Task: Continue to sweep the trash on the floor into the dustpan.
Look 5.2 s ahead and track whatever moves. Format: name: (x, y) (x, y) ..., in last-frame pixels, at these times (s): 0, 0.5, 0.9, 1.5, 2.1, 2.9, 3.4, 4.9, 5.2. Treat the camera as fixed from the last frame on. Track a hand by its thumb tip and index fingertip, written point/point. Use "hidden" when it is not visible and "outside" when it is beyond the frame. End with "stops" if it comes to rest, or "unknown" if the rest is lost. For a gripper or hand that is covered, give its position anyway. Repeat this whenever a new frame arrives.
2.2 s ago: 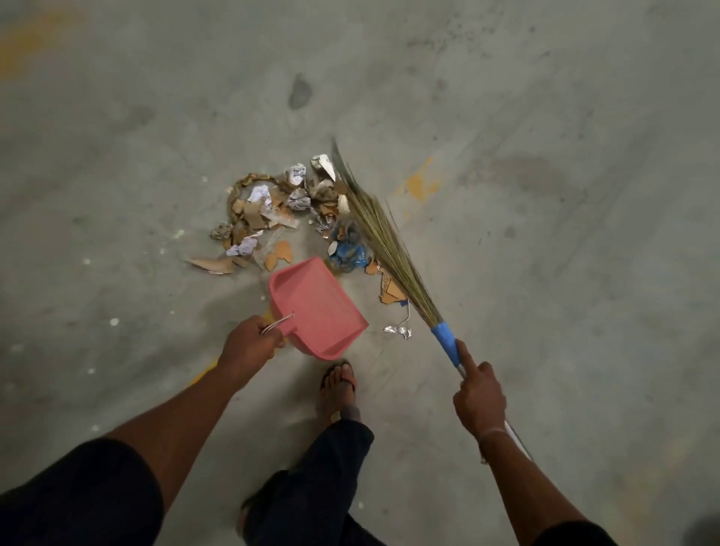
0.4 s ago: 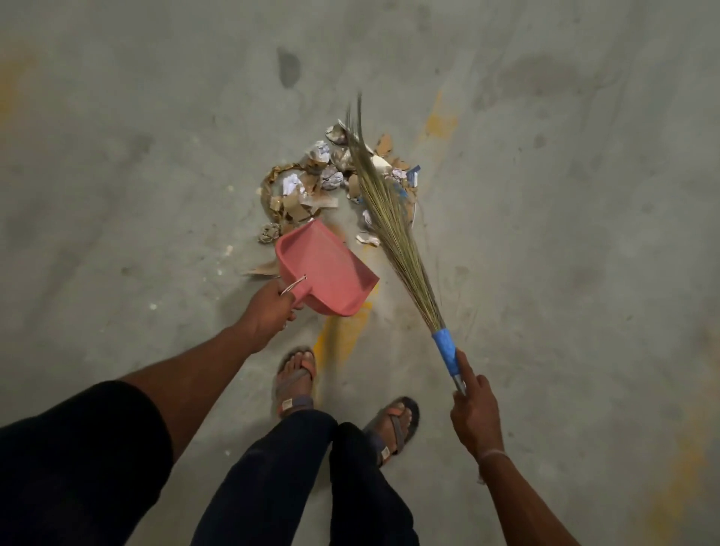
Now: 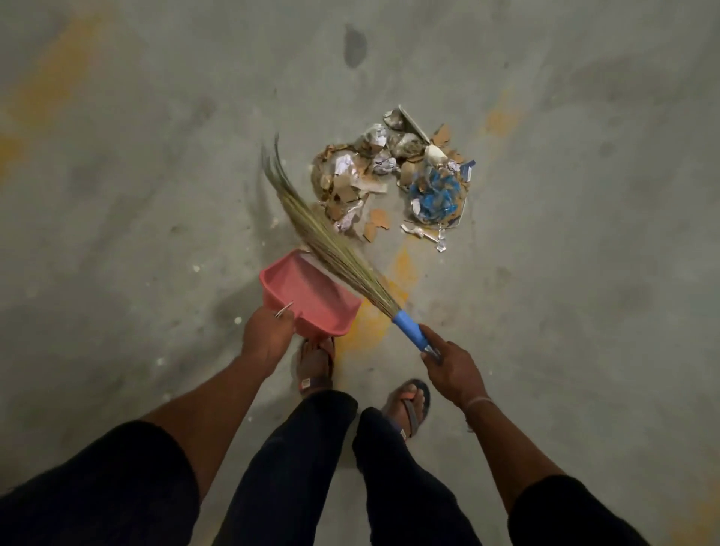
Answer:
pink plastic dustpan: (309, 295) (302, 282) (312, 248) (322, 213) (330, 200) (332, 219) (337, 218) (380, 197) (447, 205)
grass broom with blue collar: (360, 276) (396, 260) (402, 272) (434, 186) (429, 176) (419, 209) (409, 216) (457, 224) (516, 251)
heap of crumpled paper and cardboard scraps: (371, 180) (373, 171) (383, 156) (376, 170) (376, 167) (345, 204) (349, 206) (387, 188) (457, 199)
left hand: (293, 308)/(292, 325) (286, 298)/(285, 312) (294, 262)/(292, 279) (306, 227)/(308, 245) (310, 208)/(310, 222) (300, 243)/(307, 238) (307, 236)/(313, 233) (327, 234)/(339, 227) (388, 238)/(401, 229)
right hand: (424, 354)/(424, 324) (434, 332)/(439, 314) (452, 347)/(447, 336) (462, 266)/(470, 249) (466, 241)/(466, 217) (471, 295)/(469, 269) (456, 290)/(454, 264) (524, 357)/(523, 320) (565, 402)/(573, 358)

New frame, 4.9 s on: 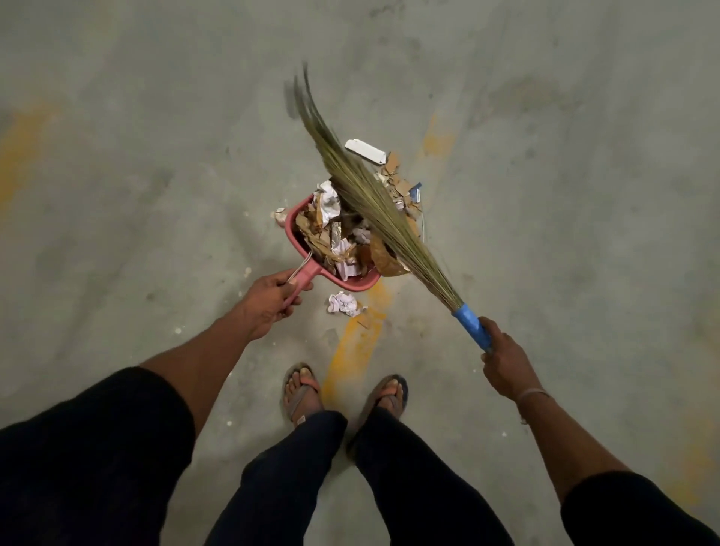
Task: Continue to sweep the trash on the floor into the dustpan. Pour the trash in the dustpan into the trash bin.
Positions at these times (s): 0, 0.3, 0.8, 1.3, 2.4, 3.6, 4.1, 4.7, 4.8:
pink plastic dustpan: (336, 242) (395, 239) (543, 259) outside outside outside outside outside outside
grass broom with blue collar: (409, 250) (463, 264) (592, 299) outside outside outside outside outside outside
heap of crumpled paper and cardboard scraps: (341, 233) (402, 233) (552, 253) outside outside outside outside outside outside
left hand: (296, 283)/(305, 274) (349, 277)/(360, 266) (491, 294)/(495, 285) (653, 326)/(662, 319) outside outside outside outside outside
right hand: (488, 356)/(481, 322) (529, 388)/(528, 347) (643, 449)/(648, 402) outside outside outside outside outside outside

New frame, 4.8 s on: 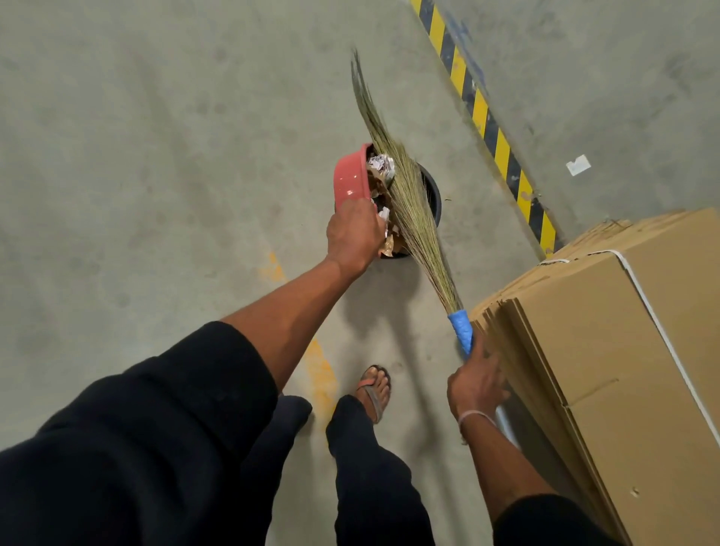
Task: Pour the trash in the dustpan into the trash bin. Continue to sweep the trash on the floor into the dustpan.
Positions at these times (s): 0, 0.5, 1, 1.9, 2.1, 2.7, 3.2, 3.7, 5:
pink plastic dustpan: (356, 187) (341, 189) (339, 181) (337, 181) (328, 184) (327, 209) (295, 274) (116, 457) outside
grass broom with blue collar: (428, 250) (427, 255) (432, 259) (447, 251) (447, 250) (455, 245) (397, 259) (244, 370) outside
left hand: (372, 210)/(369, 225) (354, 223)/(354, 228) (349, 226)/(346, 215) (342, 239)/(336, 226) (331, 246)/(326, 227) (330, 259)/(328, 248) (275, 323)/(284, 319) (100, 544)/(135, 521) outside
right hand: (462, 374)/(478, 331) (462, 374)/(478, 331) (457, 382)/(482, 337) (464, 382)/(489, 339) (464, 384)/(489, 341) (467, 387)/(496, 343) (466, 399)/(463, 349) (380, 477)/(389, 427) outside

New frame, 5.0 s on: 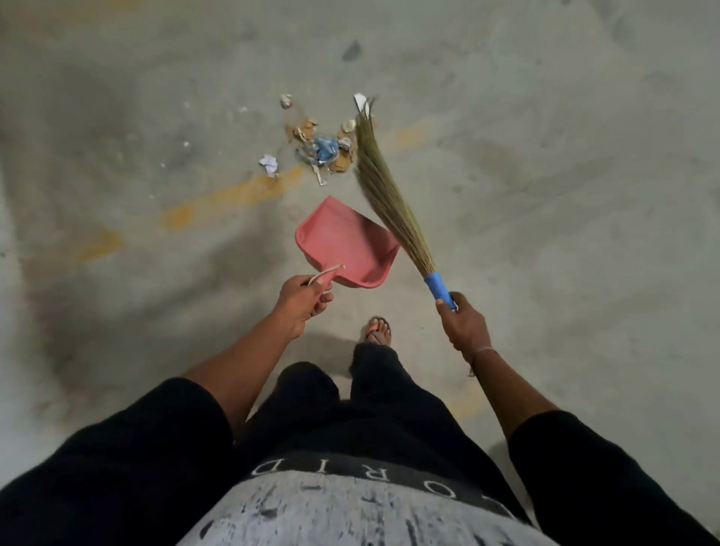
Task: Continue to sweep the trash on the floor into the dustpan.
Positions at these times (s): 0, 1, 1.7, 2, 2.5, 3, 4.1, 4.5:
pink plastic dustpan: (345, 243) (204, 146) (206, 132) (214, 132) (223, 125) (220, 116) (240, 116) (270, 115)
grass broom with blue collar: (406, 229) (270, 131) (252, 148) (268, 158) (279, 158) (266, 125) (287, 142) (322, 128)
crumpled blue plastic wrapper: (325, 150) (325, 150) (325, 150) (325, 150) (308, 132) (290, 115) (287, 99) (295, 109)
left hand: (330, 279)/(329, 285) (194, 166)/(196, 173) (196, 141)/(201, 145) (205, 138)/(207, 145) (211, 132)/(211, 135) (209, 122)/(209, 129) (226, 123)/(225, 127) (252, 119)/(256, 126)
right hand: (439, 300)/(446, 296) (309, 175)/(318, 173) (278, 176)/(284, 173) (279, 191)/(288, 190) (268, 197)/(282, 197) (261, 161)/(272, 162) (268, 177)/(276, 178) (312, 166)/(323, 165)

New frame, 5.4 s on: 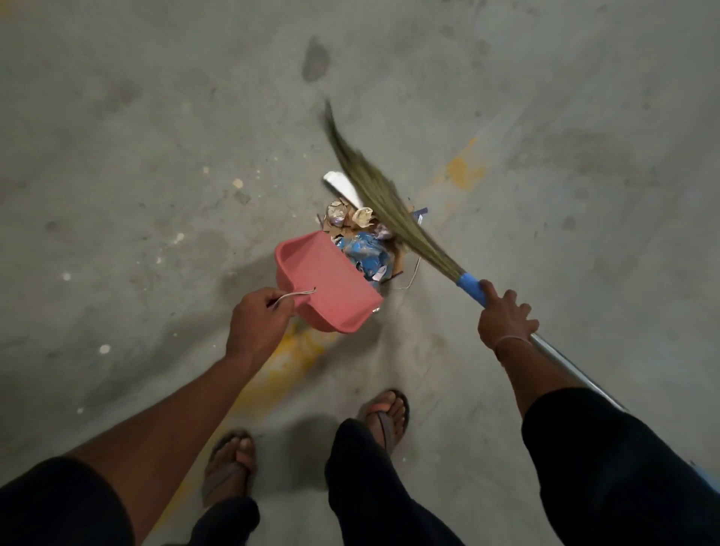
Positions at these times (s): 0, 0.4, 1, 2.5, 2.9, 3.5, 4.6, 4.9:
pink plastic dustpan: (327, 283) (307, 326) (273, 362) (306, 350) (305, 342) (305, 345) (341, 398) (405, 412)
grass broom with blue collar: (420, 241) (413, 310) (470, 315) (437, 357) (421, 368) (383, 367) (441, 449) (487, 482)
crumpled blue plastic wrapper: (366, 256) (352, 300) (340, 323) (321, 367) (320, 361) (311, 360) (350, 437) (413, 453)
flat white card strip: (342, 188) (319, 240) (285, 233) stops
left hand: (294, 296)/(296, 307) (268, 346)/(278, 353) (245, 379)/(242, 387) (265, 371)/(271, 367) (259, 361)/(264, 358) (263, 369)/(271, 364) (277, 451)/(279, 431) (325, 475)/(329, 445)
right hand: (498, 314)/(485, 284) (489, 416)/(478, 365) (472, 423)/(486, 385) (453, 477)/(460, 436) (428, 470)/(439, 436) (413, 477)/(415, 434) outside outside

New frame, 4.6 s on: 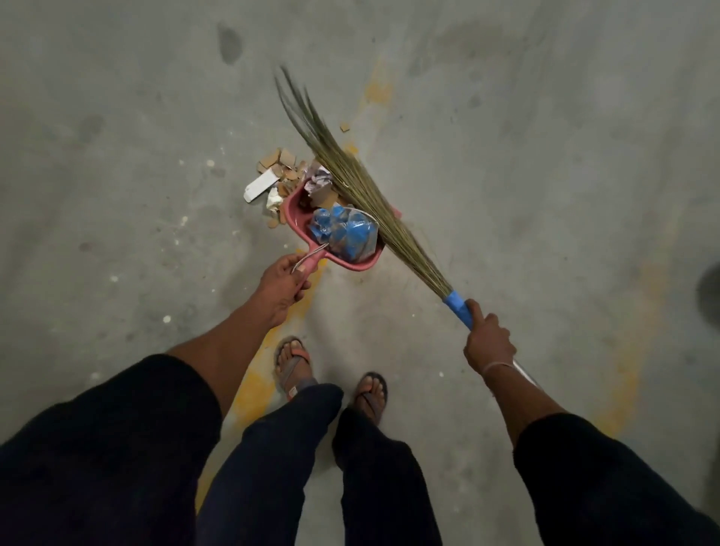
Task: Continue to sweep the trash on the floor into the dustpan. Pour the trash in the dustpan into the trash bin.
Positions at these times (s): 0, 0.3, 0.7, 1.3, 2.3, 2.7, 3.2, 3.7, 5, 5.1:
pink plastic dustpan: (335, 224) (369, 206) (471, 204) (704, 238) outside outside outside outside outside outside
grass broom with blue collar: (412, 250) (436, 244) (532, 261) outside outside outside outside outside outside outside
crumpled blue plastic wrapper: (345, 232) (377, 216) (483, 218) outside outside outside outside outside outside outside
left hand: (311, 264)/(308, 259) (340, 254)/(337, 245) (425, 257)/(424, 242) (627, 270)/(628, 258) outside outside outside outside outside outside
right hand: (479, 341)/(472, 299) (502, 349)/(498, 306) (579, 394)/(590, 349) outside outside outside outside outside outside outside

